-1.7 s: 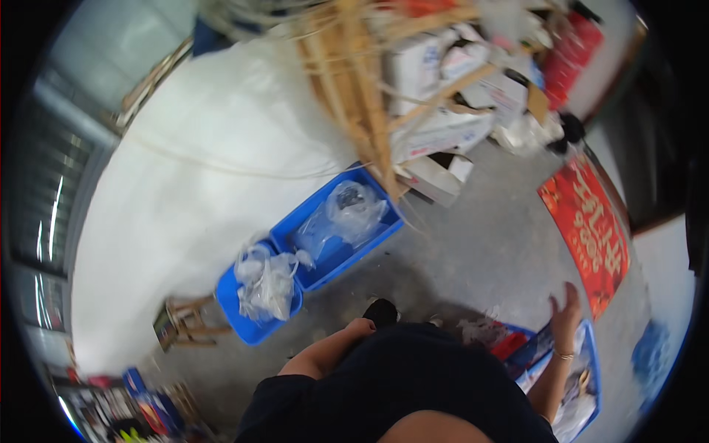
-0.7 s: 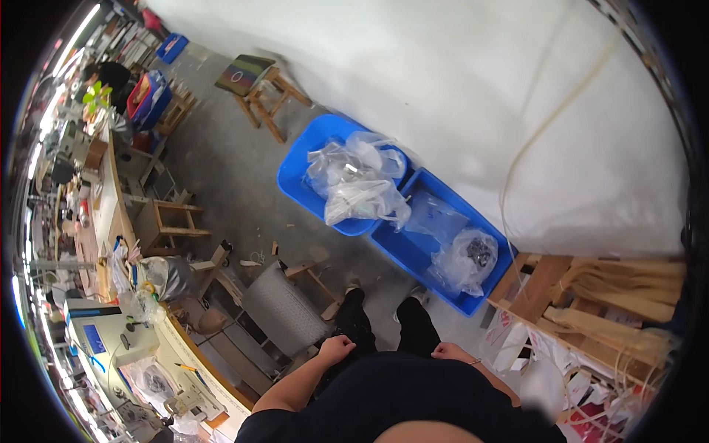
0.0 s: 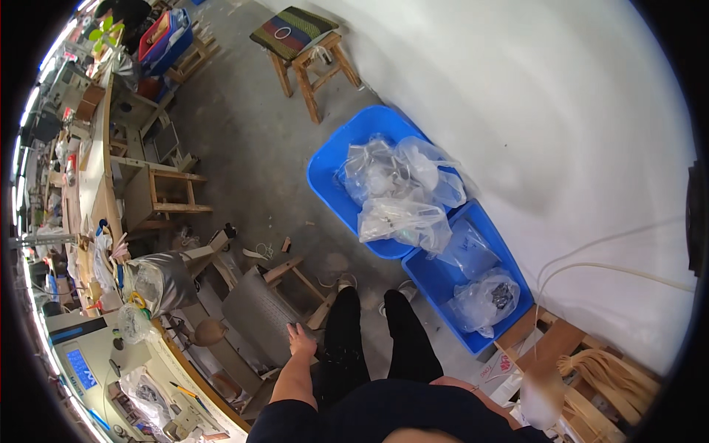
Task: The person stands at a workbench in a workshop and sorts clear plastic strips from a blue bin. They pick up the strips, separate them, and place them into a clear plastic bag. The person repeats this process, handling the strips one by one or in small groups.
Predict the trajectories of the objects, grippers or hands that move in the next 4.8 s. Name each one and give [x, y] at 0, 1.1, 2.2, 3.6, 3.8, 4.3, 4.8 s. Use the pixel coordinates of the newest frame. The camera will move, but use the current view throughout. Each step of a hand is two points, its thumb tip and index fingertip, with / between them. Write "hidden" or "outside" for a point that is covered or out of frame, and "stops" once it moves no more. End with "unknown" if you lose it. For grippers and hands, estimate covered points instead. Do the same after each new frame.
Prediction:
bundle of clear plastic strips: hidden [376, 153] [369, 165] [353, 239] [344, 294] outside outside
thin clear plastic tie: hidden hidden hidden hidden [351, 296] outside outside
left hand: [313, 340]/[296, 323] [364, 155]/[364, 146] [361, 179]/[360, 158] [350, 233]/[362, 216] [341, 309]/[345, 275] outside/[240, 432] outside
right hand: [426, 396]/[425, 396] [430, 279]/[441, 273] [421, 273]/[431, 267] [409, 281]/[409, 273] [382, 306]/[372, 271] outside/[233, 441] outside

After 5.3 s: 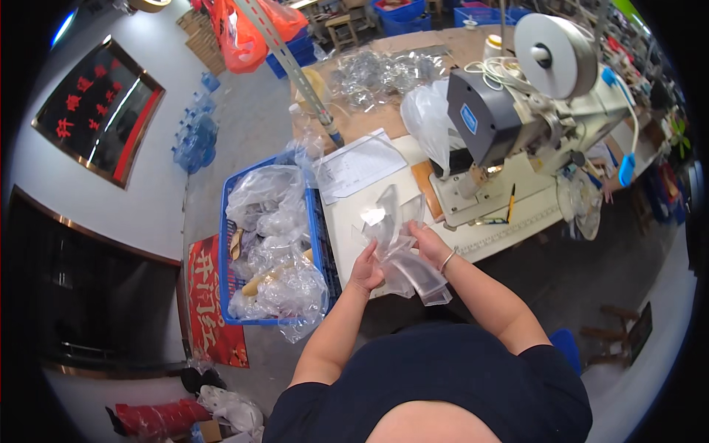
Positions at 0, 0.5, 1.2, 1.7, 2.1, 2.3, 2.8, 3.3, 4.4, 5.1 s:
bundle of clear plastic strips: [395, 246] [401, 236] [337, 215] [332, 207] [367, 197] [377, 206] [376, 200] [375, 193] [342, 228] [372, 209]
thin clear plastic tie: [401, 244] [409, 233] [377, 181] [462, 253] [521, 287] [485, 287] hidden hidden hidden hidden
left hand: [373, 239]/[393, 236] [390, 233]/[393, 229] [314, 211]/[331, 206] [309, 206]/[318, 204] [364, 190]/[369, 194] [383, 201]/[378, 202] [373, 200]/[361, 188] [374, 194]/[381, 187] [357, 231]/[341, 215] [394, 235]/[377, 203]
right hand: [409, 221]/[401, 224] [412, 212]/[409, 221] [410, 156]/[403, 149] [486, 230]/[473, 249] [532, 278]/[540, 284] [490, 284]/[498, 281] [454, 262]/[465, 228] [402, 212]/[400, 205] [370, 225]/[368, 222] [399, 194]/[397, 198]

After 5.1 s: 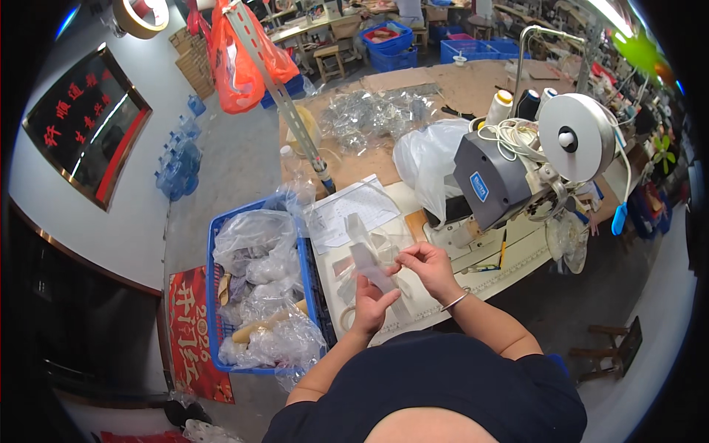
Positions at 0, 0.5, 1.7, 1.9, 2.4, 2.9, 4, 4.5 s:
bundle of clear plastic strips: [374, 269] [371, 268] [373, 264] [380, 268] [381, 270] [383, 285] stops
left hand: [397, 295]/[380, 262] [393, 293]/[378, 263] [391, 275]/[378, 260] [391, 274]/[379, 262] [390, 282]/[384, 265] [396, 296]/[391, 276] stops
right hand: [403, 255]/[400, 258] [400, 238]/[388, 241] [391, 260]/[383, 256] [400, 255]/[390, 256] [394, 262]/[386, 257] [395, 283]/[387, 275] stops

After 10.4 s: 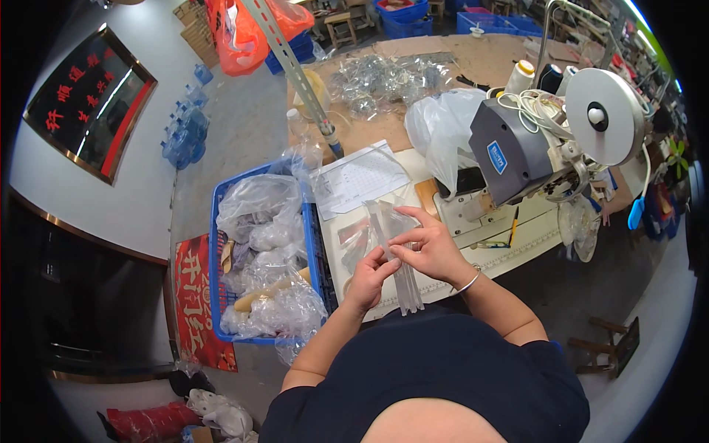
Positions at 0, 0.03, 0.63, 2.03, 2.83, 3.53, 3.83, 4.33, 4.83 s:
bundle of clear plastic strips: [393, 255] [393, 255] [396, 250] [395, 253] [331, 241] [265, 234] [259, 240] stops
small stack of clear plastic strips: [357, 236] [357, 236] [357, 236] [357, 236] [357, 236] [357, 236] [370, 218] [370, 235] [412, 244]
left hand: [398, 261]/[399, 244] [399, 261]/[400, 244] [398, 259]/[399, 238] [399, 262]/[401, 245] [339, 250]/[344, 219] [284, 235]/[264, 223] [381, 234]/[370, 214] [363, 226]/[384, 206] [264, 238]/[254, 237]
right hand: [398, 248]/[394, 241] [398, 248]/[394, 241] [408, 240]/[408, 237] [402, 251]/[402, 246] [382, 267]/[377, 234] [410, 267]/[413, 257] [417, 276]/[420, 260] [395, 242]/[398, 219] [447, 235]/[438, 234]

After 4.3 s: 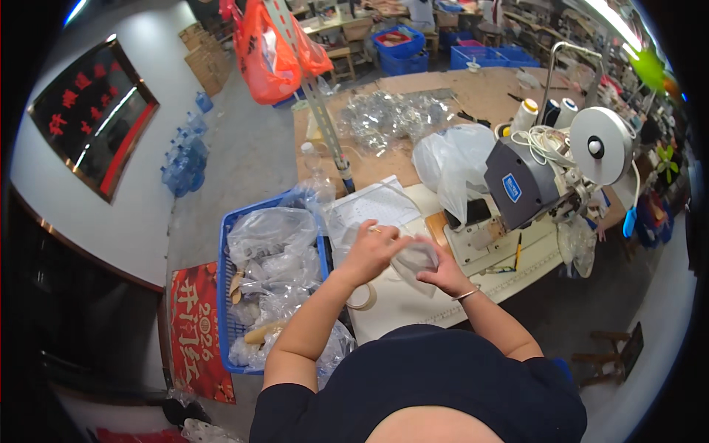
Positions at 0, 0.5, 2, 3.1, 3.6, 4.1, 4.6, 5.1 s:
bundle of clear plastic strips: [271, 277] [270, 275] [361, 254] [372, 239] [376, 252] stops
small stack of clear plastic strips: [414, 261] [432, 272] [447, 294] [440, 291] [455, 286] [466, 283] [467, 290] [471, 296]
left hand: [385, 257]/[406, 238] [277, 269]/[266, 269] [351, 259]/[355, 252] [366, 251]/[372, 242] [381, 285]/[378, 261] [374, 283]/[373, 265] [370, 263]/[371, 263] [368, 263]/[372, 260]
right hand: [418, 271]/[418, 250] [459, 264]/[450, 263] [456, 324]/[447, 317] [433, 290]/[450, 287] [456, 292]/[466, 284] [472, 274]/[472, 264] [474, 282]/[471, 273] [474, 291]/[472, 282]

